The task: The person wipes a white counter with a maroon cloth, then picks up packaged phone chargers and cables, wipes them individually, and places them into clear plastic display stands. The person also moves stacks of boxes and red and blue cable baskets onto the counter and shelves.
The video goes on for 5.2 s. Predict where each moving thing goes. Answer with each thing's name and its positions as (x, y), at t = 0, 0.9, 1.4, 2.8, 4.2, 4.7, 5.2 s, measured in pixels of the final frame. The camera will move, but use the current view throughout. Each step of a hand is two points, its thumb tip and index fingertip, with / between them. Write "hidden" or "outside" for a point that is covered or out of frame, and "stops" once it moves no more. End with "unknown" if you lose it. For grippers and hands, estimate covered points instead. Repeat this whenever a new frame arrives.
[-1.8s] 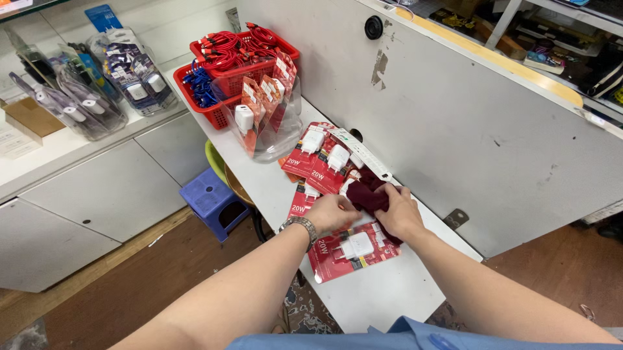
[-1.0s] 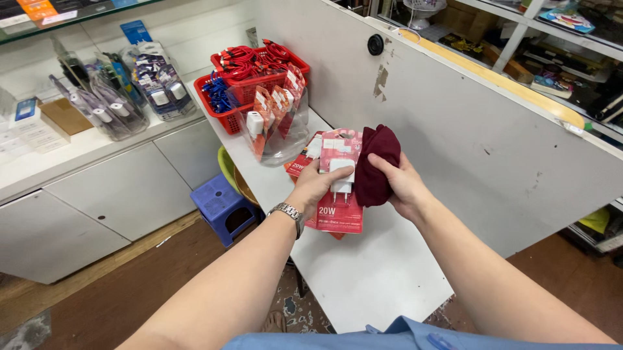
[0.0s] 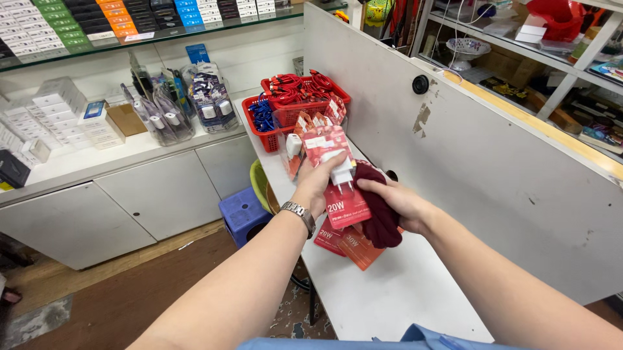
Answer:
maroon cloth: (380, 206) (373, 178) (372, 217) (404, 273) (404, 273) (404, 273) (397, 274)
red 20W charger pack: (337, 177) (345, 192) (327, 185) (293, 127) (293, 146) stops
orange 30W charger pack: (400, 194) (400, 194) (400, 194) (400, 194) (400, 194) (397, 187) (366, 192)
left hand: (341, 156)/(334, 149) (341, 167)/(342, 166) (333, 164)/(311, 166) (287, 133)/(288, 131) (392, 197)/(392, 197) (390, 182)/(394, 197) (370, 187)/(372, 187)
right hand: (362, 179)/(355, 185) (370, 166)/(353, 178) (373, 182)/(353, 191) (307, 111)/(310, 114) (404, 234)/(409, 225) (420, 203)/(415, 195) (401, 282)/(404, 251)

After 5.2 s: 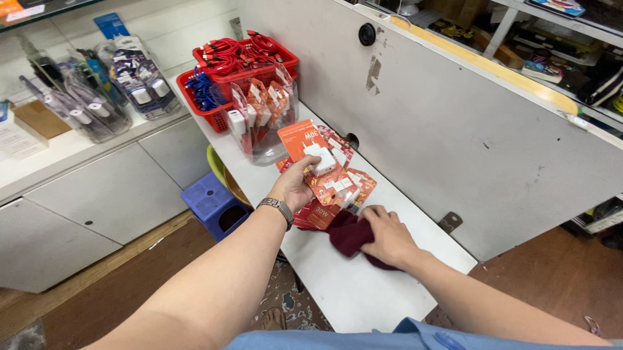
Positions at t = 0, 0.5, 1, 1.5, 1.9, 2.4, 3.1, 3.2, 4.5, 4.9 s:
maroon cloth: (358, 238) (339, 174) (353, 159) (365, 137) (360, 149) (288, 170) (316, 181) (328, 196) (322, 205) (322, 205)
orange 30W charger pack: (317, 162) (305, 155) (323, 157) (317, 184) (310, 140) (271, 163) (291, 154) (292, 154) (299, 47) (283, 46)
left hand: (317, 158)/(320, 157) (309, 148)/(321, 152) (320, 144)/(333, 151) (319, 165)/(326, 169) (243, 137)/(282, 144) (259, 127)/(290, 137) (273, 116)/(301, 125) (270, 119)/(295, 125) (262, 106)/(280, 97) (259, 106)/(264, 98)
right hand: (361, 248)/(360, 217) (332, 174)/(344, 147) (345, 134)/(344, 126) (350, 114)/(342, 122) (353, 116)/(356, 114) (275, 166)/(280, 141) (308, 175)/(316, 154) (318, 186)/(325, 163) (320, 30)/(324, 17) (301, 23)/(304, 12)

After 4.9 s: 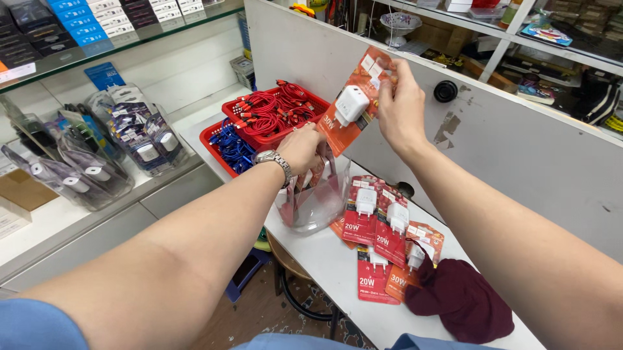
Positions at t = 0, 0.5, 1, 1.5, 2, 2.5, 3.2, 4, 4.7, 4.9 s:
maroon cloth: (461, 299) (461, 299) (461, 299) (461, 299) (461, 299) (461, 299) (461, 299) (474, 255) (488, 229) (483, 233)
orange 30W charger pack: (352, 101) (339, 99) (328, 124) (310, 152) (317, 169) hidden hidden (322, 170) stops
red 20W charger pack: (393, 226) (393, 226) (393, 226) (393, 226) (393, 226) (393, 226) (393, 226) (402, 212) (449, 217) (449, 223)
left hand: (316, 164)/(321, 155) (304, 148)/(304, 145) (307, 149)/(311, 150) (297, 147)/(303, 142) (301, 189)/(261, 128) (278, 207)/(252, 137) (323, 149)/(306, 116) (382, 215)/(377, 206) (404, 233)/(404, 211) (424, 211)/(404, 181)
right hand: (386, 78)/(387, 66) (367, 76)/(365, 59) (344, 95)/(344, 76) (319, 135)/(318, 121) (311, 147)/(304, 142) (288, 179)/(298, 185) (376, 176)/(377, 179) (466, 241)/(450, 213) (464, 194)/(440, 189) (459, 210)/(436, 197)

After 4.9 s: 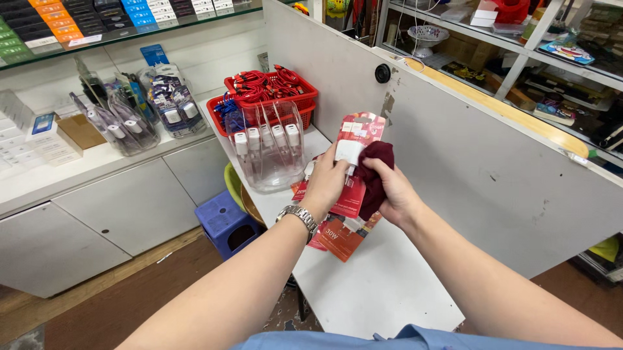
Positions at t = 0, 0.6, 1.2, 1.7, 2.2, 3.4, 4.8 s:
maroon cloth: (376, 175) (373, 197) (376, 201) (389, 244) (389, 244) (381, 236) (372, 206)
red 20W charger pack: (350, 163) (345, 162) (336, 165) (309, 170) (280, 93) (284, 151) (284, 151)
orange 30W charger pack: (344, 236) (344, 236) (344, 236) (344, 236) (344, 236) (344, 236) (349, 179)
left hand: (345, 160)/(341, 140) (356, 153)/(333, 142) (349, 178)/(311, 121) (318, 191)/(292, 131) (251, 118)/(249, 111) (342, 201)/(338, 201) (335, 162)/(339, 169)
right hand: (366, 159)/(360, 154) (382, 163)/(362, 161) (383, 169)/(363, 178) (333, 152)/(328, 148) (306, 62)/(304, 66) (366, 245)/(381, 216) (369, 176)/(355, 184)

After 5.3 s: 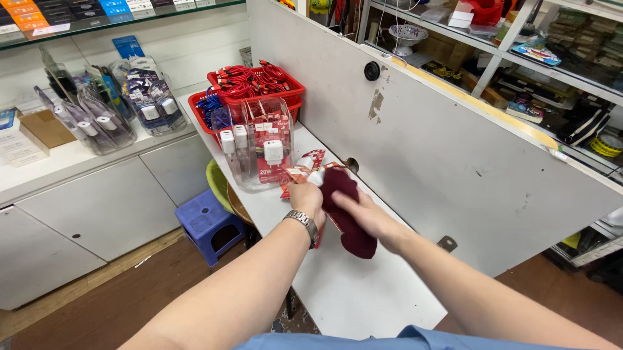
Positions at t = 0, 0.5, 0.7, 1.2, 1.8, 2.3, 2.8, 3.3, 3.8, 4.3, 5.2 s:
maroon cloth: (348, 209) (366, 186) (361, 191) (371, 241) (362, 243) (362, 243) (362, 243) (362, 243) (363, 239) (373, 221) (359, 168)
orange 30W charger pack: (316, 183) (339, 191) (336, 191) (323, 183) (291, 170) (273, 102) (234, 133) (239, 151) stops
red 20W charger pack: (300, 219) (300, 219) (300, 219) (300, 219) (300, 219) (300, 219) (300, 219) (300, 219) (318, 213) (352, 223) (313, 180)
left hand: (309, 183)/(300, 177) (339, 177)/(345, 169) (339, 177)/(348, 177) (305, 161)/(318, 157) (279, 151)/(291, 150) (214, 121)/(224, 117) (215, 128)/(222, 124) (261, 131)/(259, 124) (329, 219)/(306, 207) (353, 198)/(354, 206) (328, 172)/(324, 167)
right hand: (344, 192)/(344, 189) (369, 165)/(365, 165) (361, 170)/(366, 162) (359, 200)/(373, 199) (308, 132)/(308, 136) (308, 88)/(308, 89) (253, 108)/(257, 108) (322, 134)/(324, 134) (354, 259)/(361, 223) (366, 215)/(373, 202) (359, 150)/(359, 140)

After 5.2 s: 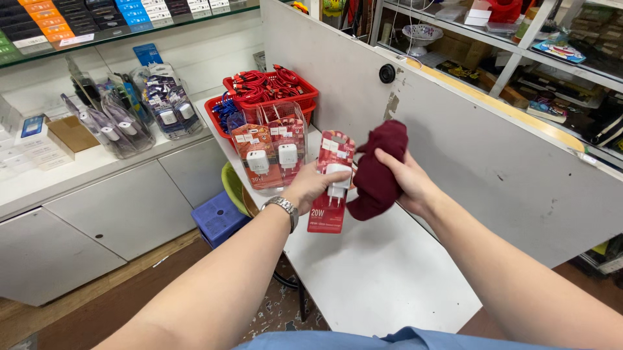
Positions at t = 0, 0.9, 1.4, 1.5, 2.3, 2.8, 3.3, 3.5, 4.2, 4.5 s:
maroon cloth: (380, 170) (358, 224) (358, 224) (358, 224) (358, 224) (358, 224) (371, 230) (382, 193) (396, 220) (382, 242)
red 20W charger pack: (332, 182) (319, 84) (274, 105) (273, 109) (265, 144) (276, 159) stops
red 20W charger pack: (321, 177) (321, 177) (321, 177) (321, 177) (321, 177) (335, 170) (347, 173) (342, 180) (333, 163) (333, 172)
left hand: (346, 174)/(342, 169) (244, 125)/(249, 122) (239, 124)/(244, 112) (246, 130)/(248, 118) (261, 104)/(258, 105) (321, 174)/(309, 186) (348, 177)/(345, 161) (350, 188)/(343, 167) (336, 157)/(333, 146) (340, 171)/(338, 157)
right hand: (380, 152)/(379, 141) (353, 74)/(356, 69) (287, 79)/(289, 76) (281, 84)/(282, 79) (328, 123)/(330, 126) (340, 191)/(340, 190) (375, 231)/(383, 218) (389, 187)/(390, 182) (380, 207)/(392, 190) (377, 158)/(379, 156)

